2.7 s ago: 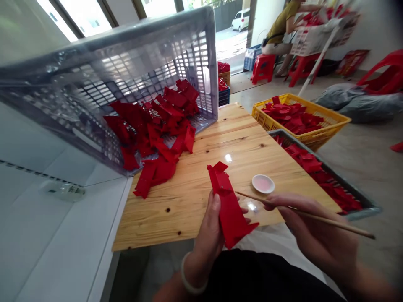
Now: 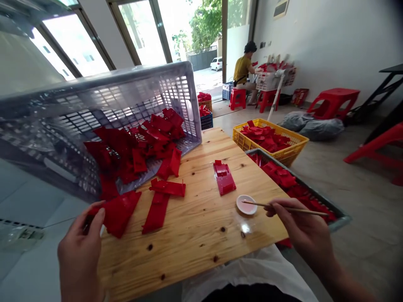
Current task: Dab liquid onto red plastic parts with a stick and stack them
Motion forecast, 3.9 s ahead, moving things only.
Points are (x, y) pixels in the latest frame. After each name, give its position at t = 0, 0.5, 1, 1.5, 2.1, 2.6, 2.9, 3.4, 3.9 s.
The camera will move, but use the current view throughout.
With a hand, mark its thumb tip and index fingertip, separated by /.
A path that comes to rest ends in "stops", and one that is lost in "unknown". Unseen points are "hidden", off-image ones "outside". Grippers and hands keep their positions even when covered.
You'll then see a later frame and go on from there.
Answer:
thin wooden stick: (285, 208) (267, 198) (268, 199) (269, 201) (267, 201) (272, 198) (271, 211) (252, 220) (254, 220)
red plastic part: (120, 212) (203, 210) (207, 215) (204, 216) (201, 210) (190, 221) (200, 232) (209, 239) (210, 238)
left hand: (106, 211)/(104, 204) (210, 245)/(215, 233) (216, 218)/(194, 192) (203, 224)/(198, 204) (214, 211)/(195, 196) (185, 213)/(192, 206) (189, 215)/(212, 215) (193, 219)/(219, 224) (194, 219)/(219, 223)
right hand: (274, 207)/(271, 204) (258, 196)/(261, 198) (260, 199)/(261, 200) (261, 200)/(262, 201) (259, 201)/(260, 201) (260, 198)/(262, 198) (260, 210)/(255, 207) (242, 217)/(237, 213) (244, 218)/(238, 215)

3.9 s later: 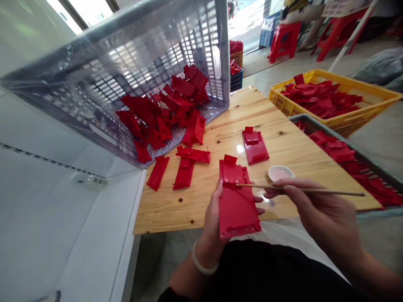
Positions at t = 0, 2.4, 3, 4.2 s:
thin wooden stick: (299, 190) hidden (310, 173) (300, 186)
red plastic part: (237, 200) (272, 139) stops
red plastic part: (193, 154) (202, 165) (206, 175) (237, 195)
left hand: (221, 182)/(248, 188) (211, 177)/(209, 180) (206, 173)/(199, 170) (218, 178)/(248, 182)

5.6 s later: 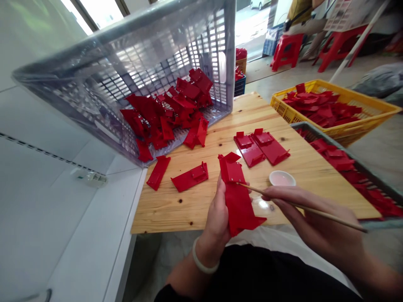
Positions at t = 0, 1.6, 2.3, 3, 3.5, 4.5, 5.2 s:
thin wooden stick: (301, 207) hidden (317, 178) (319, 180) (338, 192) (310, 197) (312, 218)
red plastic part: (238, 196) (284, 150) stops
red plastic part: (190, 177) (194, 177) (220, 185) (231, 193) (239, 202) (245, 207) (244, 205)
left hand: (221, 177)/(243, 182) (195, 179)/(192, 167) (209, 169)/(224, 172) (214, 174)/(239, 182) (218, 179)/(252, 190) (222, 177)/(258, 193) (221, 177)/(253, 190)

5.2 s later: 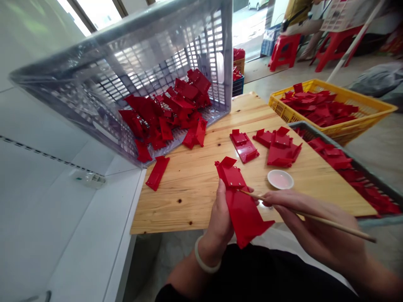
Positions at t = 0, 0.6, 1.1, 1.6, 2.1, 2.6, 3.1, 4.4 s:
thin wooden stick: (307, 216) (372, 199) (341, 186) (325, 179) (313, 175) (311, 175) (344, 175) (308, 182)
red plastic part: (241, 204) (247, 153) (259, 143) stops
red plastic part: (157, 172) (157, 172) (157, 172) (163, 181) (213, 176) (228, 179) (233, 184) (239, 188)
left hand: (219, 177)/(250, 189) (238, 137)/(249, 144) (185, 150)/(182, 147) (170, 172)/(168, 170) (201, 172)/(216, 168) (213, 173)/(236, 177) (216, 175)/(249, 185) (218, 178)/(249, 187)
right hand: (277, 207)/(265, 200) (330, 196)/(326, 181) unknown

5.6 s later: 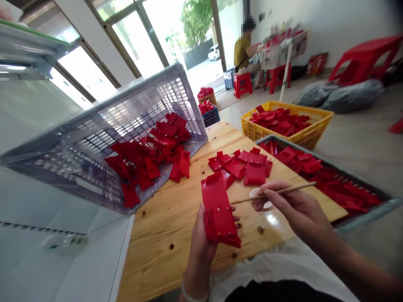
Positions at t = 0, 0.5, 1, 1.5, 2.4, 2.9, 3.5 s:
thin wooden stick: (274, 193) (279, 191) (283, 189) (287, 188) (284, 193) (274, 199) (258, 210)
red plastic part: (219, 211) (245, 160) stops
red plastic part: (184, 164) (184, 164) (191, 181) (194, 196) (208, 220) (215, 229) (221, 234)
red plastic part: (176, 169) (176, 169) (176, 177) (178, 182) stops
left hand: (205, 197)/(227, 201) (222, 154)/(219, 149) (187, 182)/(184, 174) (198, 204)/(191, 194) (196, 208)/(214, 204) (201, 213)/(226, 212) (205, 214)/(232, 219)

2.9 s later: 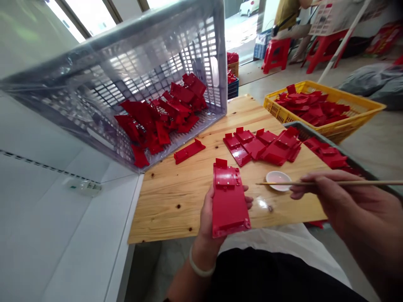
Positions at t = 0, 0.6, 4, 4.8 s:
thin wooden stick: (305, 183) (294, 189) (316, 178) (350, 183)
red plastic part: (229, 200) (236, 206) (258, 144) (258, 144)
red plastic part: (190, 151) (190, 151) (191, 169) (244, 195)
left hand: (213, 184)/(241, 187) (219, 185)/(249, 194) (194, 159)/(187, 161) (219, 176)/(254, 189)

